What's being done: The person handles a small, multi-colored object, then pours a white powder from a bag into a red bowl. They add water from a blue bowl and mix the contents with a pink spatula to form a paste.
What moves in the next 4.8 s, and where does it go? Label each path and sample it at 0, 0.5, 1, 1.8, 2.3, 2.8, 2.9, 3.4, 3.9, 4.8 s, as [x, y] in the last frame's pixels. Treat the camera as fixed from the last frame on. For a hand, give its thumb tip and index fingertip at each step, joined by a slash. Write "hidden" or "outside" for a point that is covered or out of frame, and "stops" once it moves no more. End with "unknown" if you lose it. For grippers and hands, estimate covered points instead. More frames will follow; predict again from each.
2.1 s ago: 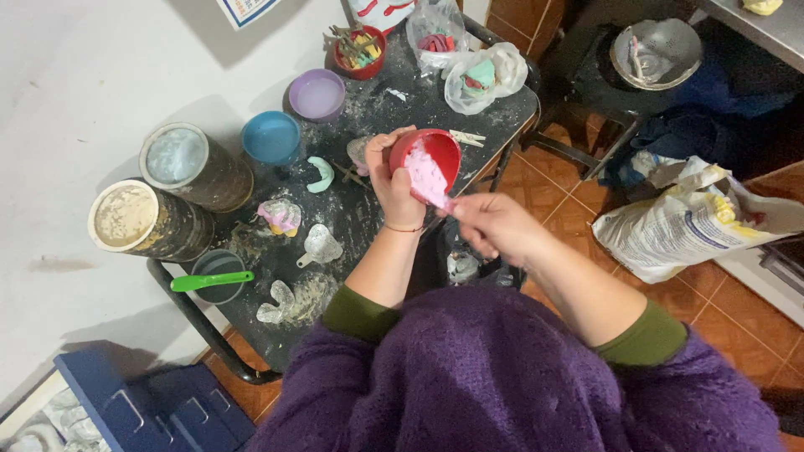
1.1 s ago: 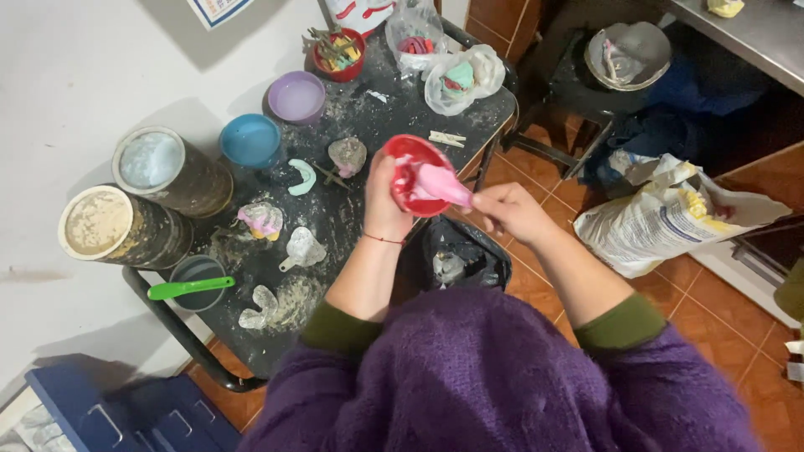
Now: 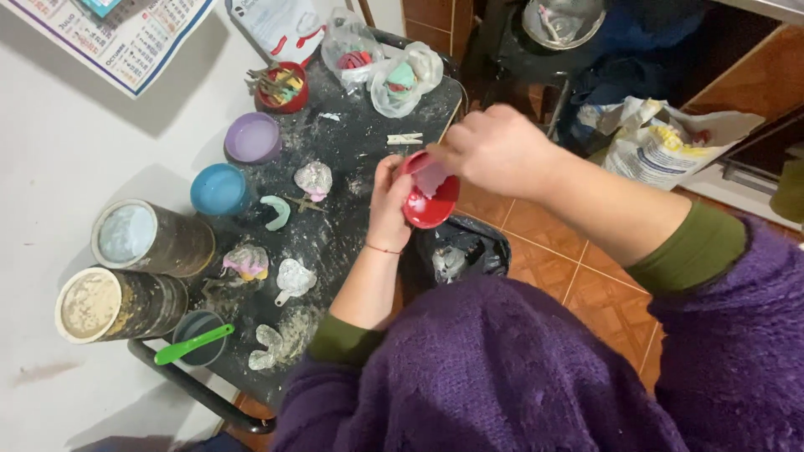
red rubber mixing bowl: [428, 190] [420, 179] [405, 186] [406, 163] [408, 154] [394, 151] [394, 158] [373, 182] [383, 204] [373, 195]
pink spatula: [435, 172] [429, 184] [415, 183] [416, 155] [420, 135] [435, 140] [430, 165] [436, 186] [422, 184] [443, 187]
left hand: [409, 180]/[408, 159] [388, 177]/[399, 147] [372, 169]/[383, 147] [380, 151]/[378, 126] [390, 144]/[384, 119] [381, 153]/[378, 125] [377, 159]/[375, 130] [341, 189]/[354, 164] [372, 216]/[362, 202] [308, 298]/[302, 293]
right hand: [462, 163]/[439, 147] [469, 205]/[449, 174] [443, 204]/[432, 186] [449, 183]/[442, 166] [462, 157]/[444, 142] [452, 149]/[454, 140] [443, 176]/[443, 163] [450, 194]/[440, 209] [432, 190]/[430, 201] [455, 195]/[451, 204]

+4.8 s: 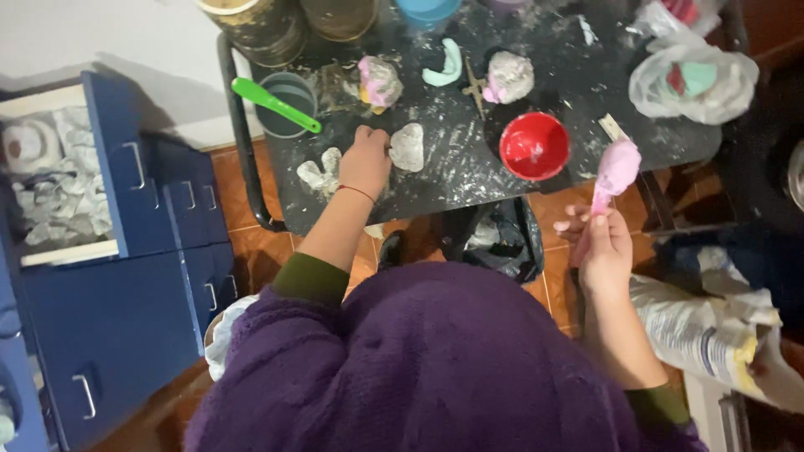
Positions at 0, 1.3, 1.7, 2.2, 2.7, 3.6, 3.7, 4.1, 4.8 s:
pink spatula: [603, 198] [610, 244] [656, 271] [659, 259] [603, 236] [646, 246] [626, 237] [648, 248] [656, 235]
metal upper impression tray: [406, 147] [591, 221] [589, 225] [574, 239] [603, 181] [596, 212] [602, 225] [585, 190] [586, 205]
left hand: [385, 154]/[386, 145] [571, 215]/[579, 223] [563, 221]/[575, 228] [560, 236]/[576, 238] [573, 192]/[566, 188] [566, 209]/[583, 215] [573, 216]/[580, 228] [552, 194]/[574, 195] [554, 203]/[570, 212]
right hand: [604, 217]/[589, 219] [622, 267]/[633, 255] [684, 291]/[701, 282] [673, 287]/[680, 277] [620, 279]/[636, 249] [651, 280]/[666, 261] [635, 273]/[657, 255] [645, 280]/[664, 258] [651, 264]/[658, 232]

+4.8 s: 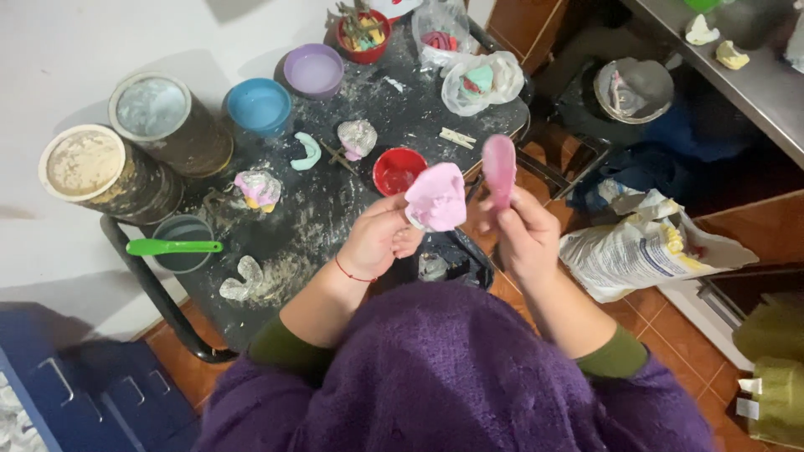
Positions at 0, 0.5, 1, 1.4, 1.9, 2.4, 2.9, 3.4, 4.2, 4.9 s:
pink spatula: [501, 195] [476, 206] [493, 203] [459, 182] [390, 169] stops
metal upper impression tray: [436, 198] [441, 189] [409, 177] [362, 165] [299, 219] [323, 232] [314, 226] [320, 221] stops
tray with green dental impression: hidden hidden hidden hidden hidden hidden hidden [361, 10] [357, 29] [300, 50]
tray with yellow-green dental impression: [363, 33] [363, 33] [363, 33] [363, 33] [343, 27] [329, 23] [347, 24] hidden hidden hidden
left hand: [412, 209]/[427, 209] [416, 204]/[425, 209] [390, 198]/[399, 197] [348, 187]/[360, 188] [290, 237]/[298, 240] [306, 242]/[308, 244] [286, 248]/[283, 241] [342, 47]/[332, 43] [354, 13]/outside [292, 46]/[294, 38]
right hand: [497, 215]/[489, 191] [478, 230]/[476, 204] [493, 223]/[487, 202] [475, 194]/[469, 190] [403, 148]/[402, 143] [351, 29]/[364, 20] outside outside [388, 5]/outside [382, 8]/outside

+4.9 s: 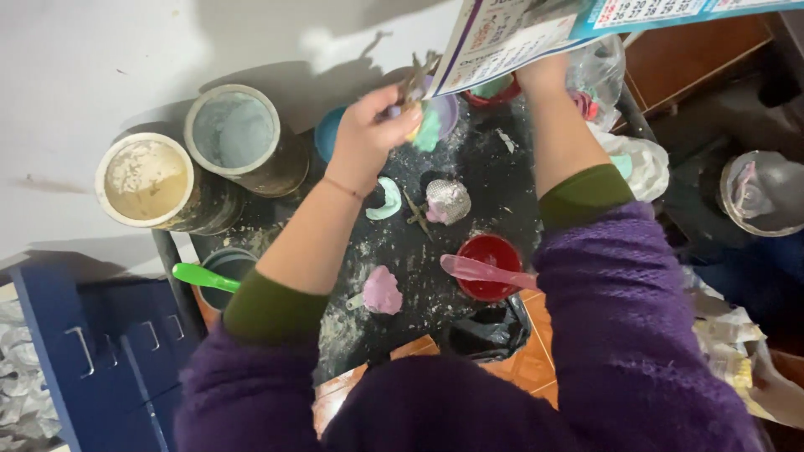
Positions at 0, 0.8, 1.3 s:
tray with green dental impression: [426, 126] [430, 226] [491, 272]
left hand: [417, 113]/[421, 94] [447, 222]/[439, 192] [368, 278]/[362, 259]
right hand: [520, 35]/[527, 24] [467, 219]/[459, 206] [514, 296]/[481, 268]

